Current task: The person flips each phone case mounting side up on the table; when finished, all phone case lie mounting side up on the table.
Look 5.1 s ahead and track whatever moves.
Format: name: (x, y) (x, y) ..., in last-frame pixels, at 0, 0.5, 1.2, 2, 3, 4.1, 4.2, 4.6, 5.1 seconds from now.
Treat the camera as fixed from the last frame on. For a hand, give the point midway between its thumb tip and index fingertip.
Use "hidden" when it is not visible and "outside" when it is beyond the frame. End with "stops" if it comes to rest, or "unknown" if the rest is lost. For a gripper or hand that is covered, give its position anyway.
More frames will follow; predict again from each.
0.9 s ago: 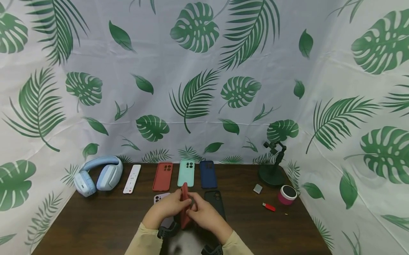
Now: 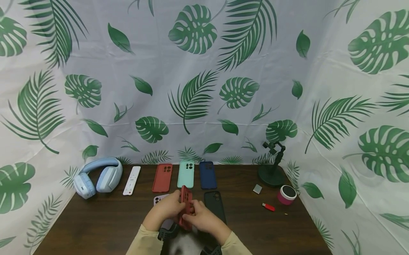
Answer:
left hand: (186, 200) (183, 201) (184, 212) (185, 213) (178, 198) (161, 208) stops
right hand: (188, 208) (189, 208) (192, 206) (192, 205) (183, 206) (171, 212) stops

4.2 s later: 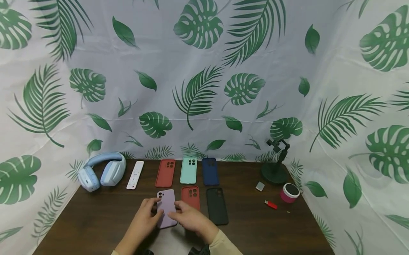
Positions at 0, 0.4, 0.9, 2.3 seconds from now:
lavender phone case: (167, 208) (166, 209) (166, 209) (155, 206)
right hand: (173, 208) (173, 208) (172, 207) (160, 215)

